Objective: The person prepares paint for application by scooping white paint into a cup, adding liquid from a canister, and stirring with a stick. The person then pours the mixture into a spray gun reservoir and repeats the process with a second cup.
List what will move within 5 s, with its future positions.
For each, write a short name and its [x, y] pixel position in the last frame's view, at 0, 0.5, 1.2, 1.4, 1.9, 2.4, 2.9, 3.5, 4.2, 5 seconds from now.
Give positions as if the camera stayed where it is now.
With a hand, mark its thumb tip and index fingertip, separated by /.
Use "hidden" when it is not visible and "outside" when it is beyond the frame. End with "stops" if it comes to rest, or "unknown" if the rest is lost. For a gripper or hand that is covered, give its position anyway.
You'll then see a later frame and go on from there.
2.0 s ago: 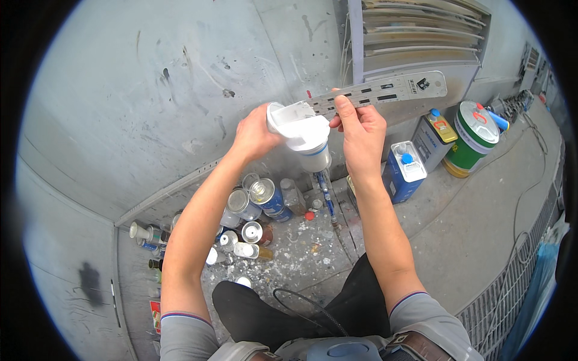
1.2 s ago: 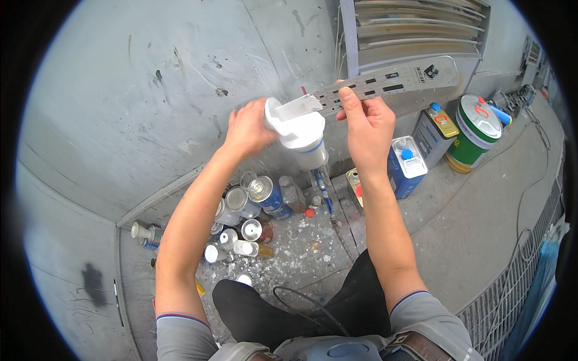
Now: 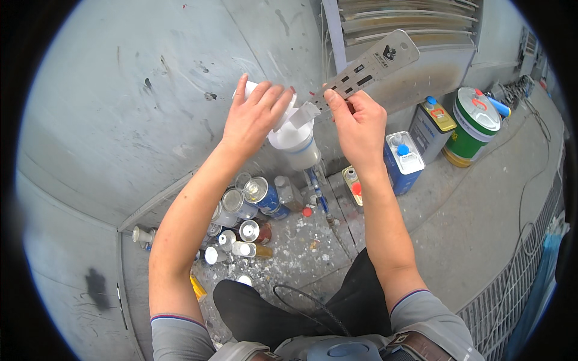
slotted metal mixing stick: [358, 74] [336, 79] [325, 87] [336, 91] [271, 139] [278, 261] [274, 267] [278, 268] stops
plastic mixing cup: [269, 103] [264, 109] [261, 116] [260, 119] [243, 167] [275, 269] [271, 273] stops
plastic cup of white paint: [214, 255] [214, 255] [214, 255] [214, 255] [214, 255] [214, 255] [214, 255] [215, 260] [251, 275] [250, 276]
left hand: [270, 111]/[287, 91] [271, 125]/[260, 100] [269, 131]/[256, 103] [268, 134]/[255, 109] [259, 187]/[244, 148] [285, 277]/[277, 260] [232, 270]/[222, 267] [227, 262]/[218, 257] [252, 282]/[247, 266] [248, 280]/[248, 266]
right hand: [328, 96]/[331, 98] [312, 105]/[311, 100] [301, 105]/[301, 97] [307, 99]/[307, 88] [251, 162]/[249, 151] [274, 267]/[279, 266] [271, 272]/[269, 268] stops

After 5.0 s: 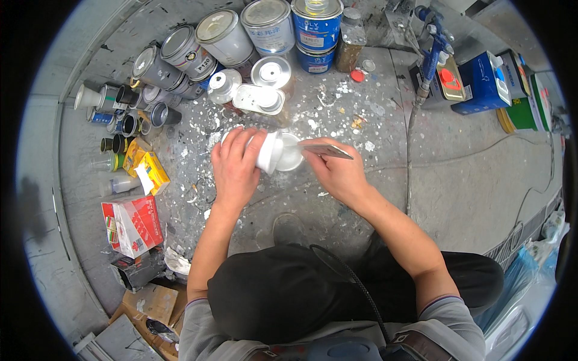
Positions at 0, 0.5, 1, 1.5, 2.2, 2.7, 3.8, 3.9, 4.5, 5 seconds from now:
slotted metal mixing stick: [320, 150] [322, 149] [322, 152] [319, 186] [311, 153] [306, 156] [309, 152] [308, 151] [322, 133] [319, 110]
plastic cup of white paint: [266, 152] [263, 153] [264, 153] [264, 148] [243, 158] [185, 115] [125, 51] [121, 56] [129, 52] [129, 52]
left hand: [251, 161]/[263, 132] [250, 162]/[262, 134] [253, 164]/[258, 134] [264, 161]/[251, 132] [259, 179]/[248, 144] [204, 118]/[188, 111] [140, 47]/[126, 52] [137, 58]/[119, 64] [290, 170]/[282, 142] [302, 169]/[295, 139]
right hand: [307, 155]/[303, 146] [308, 153]/[305, 145] [309, 156]/[305, 148] [307, 179]/[295, 169] [301, 157]/[293, 149] [297, 161]/[291, 152] [299, 155]/[292, 146] [298, 155]/[291, 146] [309, 146]/[307, 139] [306, 131]/[321, 133]

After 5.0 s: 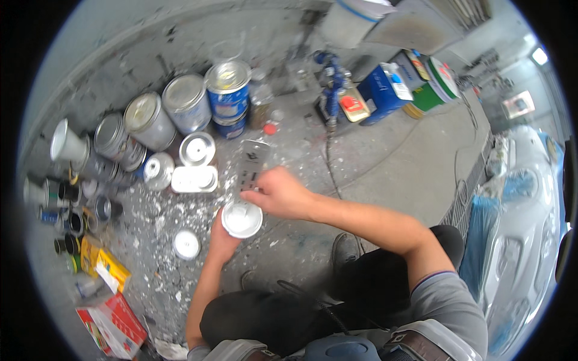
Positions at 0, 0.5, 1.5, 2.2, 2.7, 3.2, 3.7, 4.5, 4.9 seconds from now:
slotted metal mixing stick: [250, 176] [285, 77] [150, 75] [372, 72] [400, 96] [383, 94] [377, 93] [397, 101] [398, 103]
plastic mixing cup: [241, 218] [288, 189] [286, 200] [383, 139] [388, 148] [375, 146] [372, 145] [375, 152] [373, 152]
gray canister with yellow top: [411, 69] [411, 69] [406, 79] [421, 155] [421, 153] [424, 154] [421, 152] [451, 151] [457, 147]
blue canister cap: hidden [425, 55] [425, 55] [455, 129] [448, 130] [449, 127] [460, 150] hidden hidden
left hand: [249, 228]/[234, 204] [279, 218]/[264, 168] [281, 242]/[253, 188] [368, 166]/[355, 136] [376, 172]/[369, 138] [365, 171]/[356, 136] [362, 171]/[352, 137] [369, 176]/[360, 142] [367, 175]/[357, 140]
right hand: [245, 198]/[258, 195] [366, 110]/[354, 95] [410, 83]/[422, 76] [428, 148]/[440, 143] [426, 140]/[431, 142] [425, 140]/[431, 142] [438, 161]/[441, 152] [455, 171]/[441, 137] [439, 164]/[431, 143]

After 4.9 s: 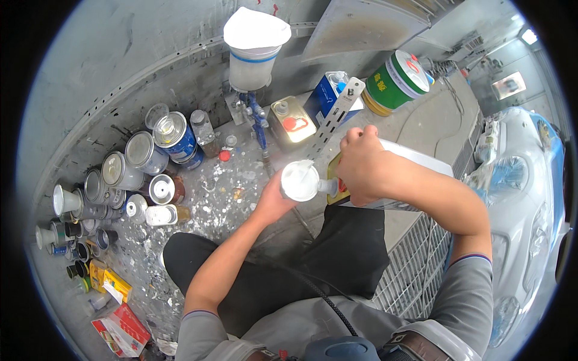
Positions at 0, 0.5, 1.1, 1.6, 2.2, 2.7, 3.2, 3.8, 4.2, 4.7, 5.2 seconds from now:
slotted metal mixing stick: [334, 122] [338, 125] [337, 125] [353, 91] [228, 76] [85, 169] [93, 159] [92, 169] [92, 171] [91, 166] [111, 134]
plastic mixing cup: [300, 181] [303, 181] [305, 182] [323, 157] [250, 181] [163, 237] [167, 229] [169, 243] [168, 244] [170, 241] [186, 226]
gray canister with yellow top: [384, 176] [393, 177] [394, 178] [402, 174] [373, 98] [375, 86] stops
blue canister cap: hidden hidden hidden hidden hidden [386, 88] [385, 68] [377, 65] stops
left hand: [303, 199]/[292, 167] [306, 198]/[295, 166] [308, 199]/[297, 167] [325, 174]/[317, 142] [270, 199]/[243, 161] [190, 244]/[150, 226] [193, 238]/[156, 220] [194, 250]/[155, 237] [190, 251]/[153, 238] [196, 248]/[159, 234] [210, 233]/[174, 212]
right hand: [363, 194]/[360, 169] [350, 195]/[347, 170] [349, 196]/[346, 170] [398, 181]/[384, 144] [372, 98]/[388, 84] [379, 91]/[387, 88] [382, 76]/[381, 66] [378, 72]/[372, 60] [378, 72]/[372, 65] [377, 72]/[377, 65] [363, 64]/[370, 63]

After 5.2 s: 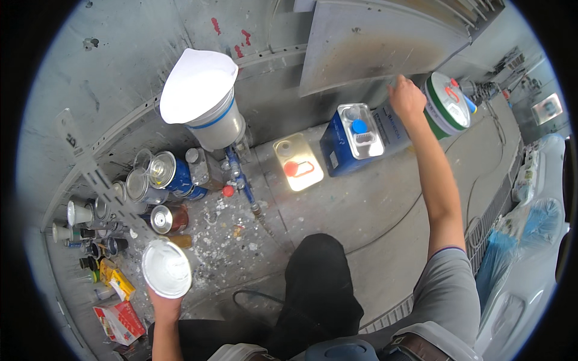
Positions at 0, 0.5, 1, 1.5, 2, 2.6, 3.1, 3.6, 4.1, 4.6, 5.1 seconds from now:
slotted metal mixing stick: [101, 180] [156, 149] [216, 146] [278, 154] [309, 153] [312, 159] [316, 158] stops
plastic mixing cup: [167, 268] [193, 242] [219, 237] [257, 237] [276, 233] [276, 234] [278, 231] stops
dark canister with gold top and red handle: [298, 162] [295, 152] [298, 169] [342, 236] [344, 266] [346, 272] stops
left hand: [186, 280]/[159, 253] [209, 258]/[186, 221] [229, 258]/[212, 222] [264, 258]/[253, 221] [282, 255]/[272, 217] [282, 254]/[272, 216] [283, 251]/[272, 214] stops
right hand: [388, 94]/[398, 92] [288, 165]/[302, 146] [295, 180]/[307, 151] [350, 251]/[338, 210] [356, 285]/[328, 246] [352, 287]/[322, 247] [349, 286]/[319, 245] stops

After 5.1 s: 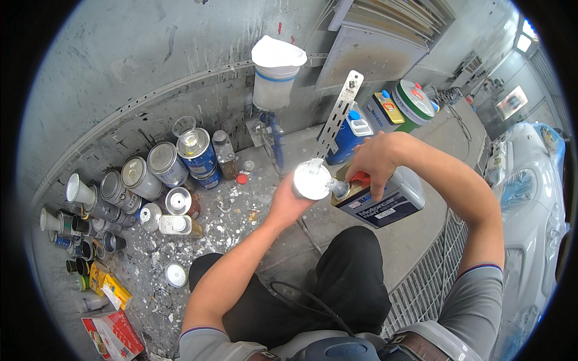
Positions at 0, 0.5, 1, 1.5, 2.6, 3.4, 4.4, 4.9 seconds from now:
slotted metal mixing stick: [338, 118] [338, 117] [338, 115] [283, 103] [298, 116] [297, 117] [285, 108] [282, 106]
plastic mixing cup: [312, 180] [313, 180] [314, 178] [271, 186] [272, 185] [262, 173] stops
dark canister with gold top and red handle: [378, 193] [379, 194] [370, 193] [316, 161] [277, 125] [277, 125] [277, 125] hidden
right hand: [382, 202]/[351, 185] [383, 202]/[353, 185] [383, 202]/[355, 176] [312, 168]/[318, 146] [283, 142]/[276, 135] [278, 147]/[275, 140] [269, 138]/[265, 132] [264, 142]/[263, 137]

